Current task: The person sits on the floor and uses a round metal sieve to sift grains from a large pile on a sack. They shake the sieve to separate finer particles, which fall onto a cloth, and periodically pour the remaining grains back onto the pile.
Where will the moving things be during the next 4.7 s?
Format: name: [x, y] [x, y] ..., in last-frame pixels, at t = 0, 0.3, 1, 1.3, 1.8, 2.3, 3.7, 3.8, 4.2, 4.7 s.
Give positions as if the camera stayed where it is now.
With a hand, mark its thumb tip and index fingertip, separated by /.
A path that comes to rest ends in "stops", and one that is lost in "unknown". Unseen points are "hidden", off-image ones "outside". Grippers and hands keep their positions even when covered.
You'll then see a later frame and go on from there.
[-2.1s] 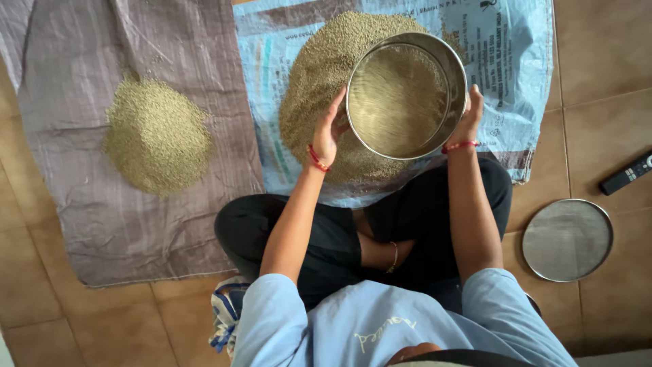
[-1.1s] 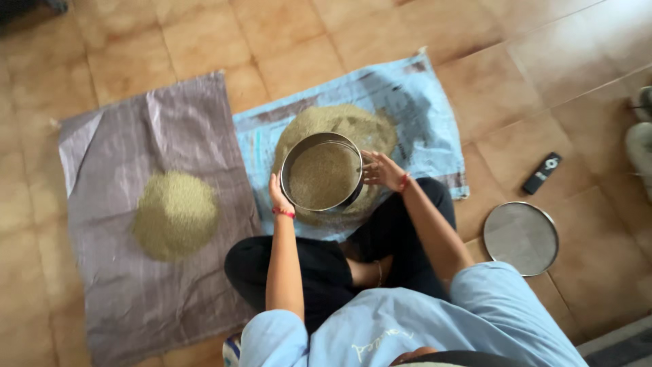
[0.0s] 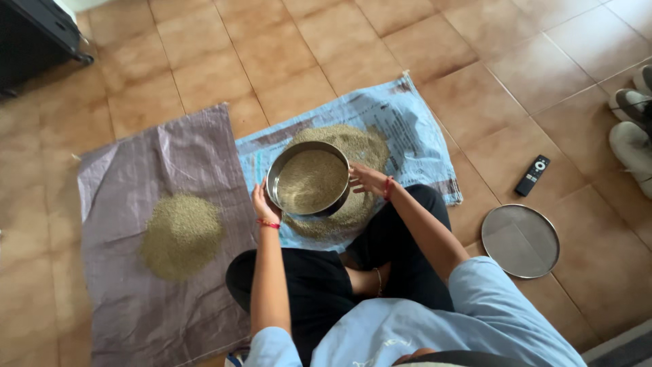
deep round metal sieve: [309, 179] [314, 171] [329, 149] [303, 154] [315, 146] [318, 145] [315, 147] [311, 153] [317, 149] [319, 148]
left hand: [256, 185]/[269, 175] [264, 176]/[276, 168] [272, 162]/[282, 153] [253, 156]/[262, 148] [265, 152]/[275, 145] [265, 158]/[273, 147] [275, 160]/[276, 158] [274, 161]/[275, 159] [274, 160]/[271, 158] [277, 161]/[277, 159]
right hand: [351, 167]/[345, 163] [357, 167]/[349, 156] [366, 141]/[359, 141] [358, 145]/[344, 148] [370, 135]/[353, 131] [372, 132]/[355, 129] [342, 156]/[349, 141] [338, 161]/[343, 147] [351, 157]/[351, 144] [355, 157]/[356, 146]

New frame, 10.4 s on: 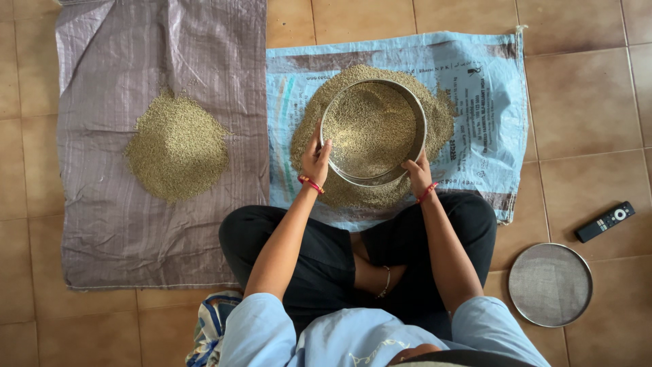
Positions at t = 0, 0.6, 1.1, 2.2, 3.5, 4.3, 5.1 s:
deep round metal sieve: [373, 131] [373, 132] [375, 132] [376, 133] [358, 144] [362, 144] [377, 140]
left hand: [329, 140]/[317, 122] [329, 140]/[319, 122] [332, 143]/[322, 123] [335, 144]/[326, 125] [310, 143]/[321, 153] [316, 139]/[324, 152] [343, 157]/[339, 162]
right hand: [405, 163]/[411, 138] [404, 165]/[412, 138] [402, 165]/[410, 140] [401, 164]/[411, 141] [410, 148]/[409, 132] [420, 146]/[415, 130] [421, 145]/[410, 140]

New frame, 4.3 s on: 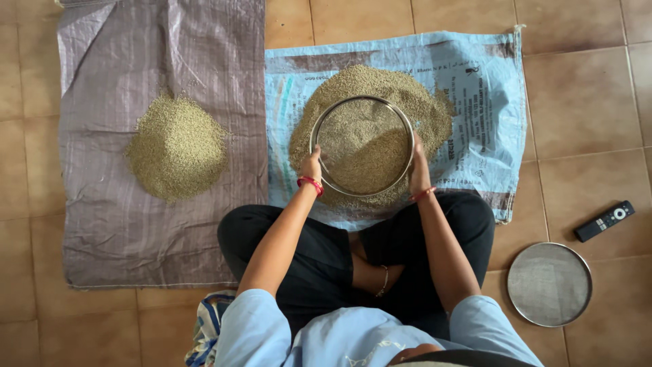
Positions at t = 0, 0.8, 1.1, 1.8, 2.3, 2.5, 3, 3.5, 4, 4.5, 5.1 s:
deep round metal sieve: [363, 146] [377, 142] [373, 130] [155, 130] [124, 139] [123, 138] [147, 116] [173, 120] [120, 117] [235, 92] [287, 98]
left hand: [316, 141]/[324, 154] [343, 159]/[340, 163] [334, 151]/[335, 150] [194, 158]/[169, 173] [177, 153]/[150, 173] [181, 153]/[149, 172] [197, 143]/[155, 148] [213, 148]/[178, 141] [161, 151]/[138, 166] [251, 149]/[238, 144] [272, 143]/[271, 138]
right hand: [419, 147]/[414, 131] [421, 146]/[411, 142] [432, 139]/[406, 133] [429, 133]/[404, 132] [420, 132]/[399, 131] [418, 133]/[399, 131] [419, 135]/[400, 132] [420, 144]/[403, 138] [426, 152]/[408, 143] [365, 192]/[359, 183] [345, 218]/[342, 216]

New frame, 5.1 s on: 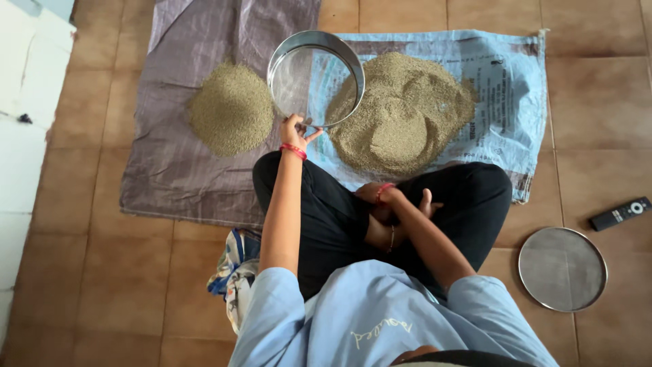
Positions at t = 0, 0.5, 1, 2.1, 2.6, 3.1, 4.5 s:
deep round metal sieve: [316, 80] [327, 79] [318, 71] [310, 70] [316, 76] [341, 88] [397, 94]
left hand: [299, 118]/[298, 116] [305, 115]/[308, 113] [302, 108]/[306, 110] [299, 107]/[302, 113] [303, 110]/[304, 115] [313, 118]/[315, 118] [336, 121]/[323, 113]
right hand: [358, 202]/[355, 201] [365, 193]/[362, 184] [372, 180]/[370, 174] [409, 155]/[408, 153] [388, 185]/[392, 182] [409, 145]/[397, 147] [391, 135]/[417, 128]

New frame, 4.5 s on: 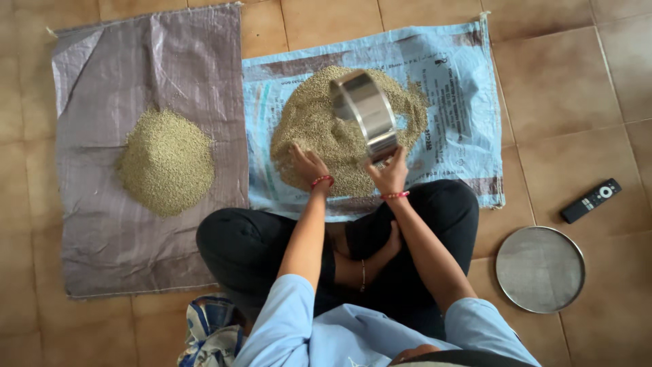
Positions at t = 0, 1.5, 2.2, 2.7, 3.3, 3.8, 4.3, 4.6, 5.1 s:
deep round metal sieve: [365, 114] [340, 155] [347, 148] [333, 146] [351, 146] [342, 143] [336, 145] [331, 144] [339, 144]
left hand: [306, 149]/[291, 141] [284, 146]/[299, 145] [285, 147]/[299, 144] [277, 144]/[290, 140] [285, 151]/[299, 142] [274, 149]/[291, 140] [272, 152]/[286, 143] [269, 153]/[280, 141] [278, 147]/[291, 140]
right hand: [366, 159]/[393, 146] [381, 154]/[378, 157] [404, 148]/[394, 143] [392, 149]/[378, 143] [405, 147]/[393, 146] [401, 148]/[391, 138] [398, 151]/[383, 139] [387, 159]/[378, 140] [404, 151]/[386, 146]

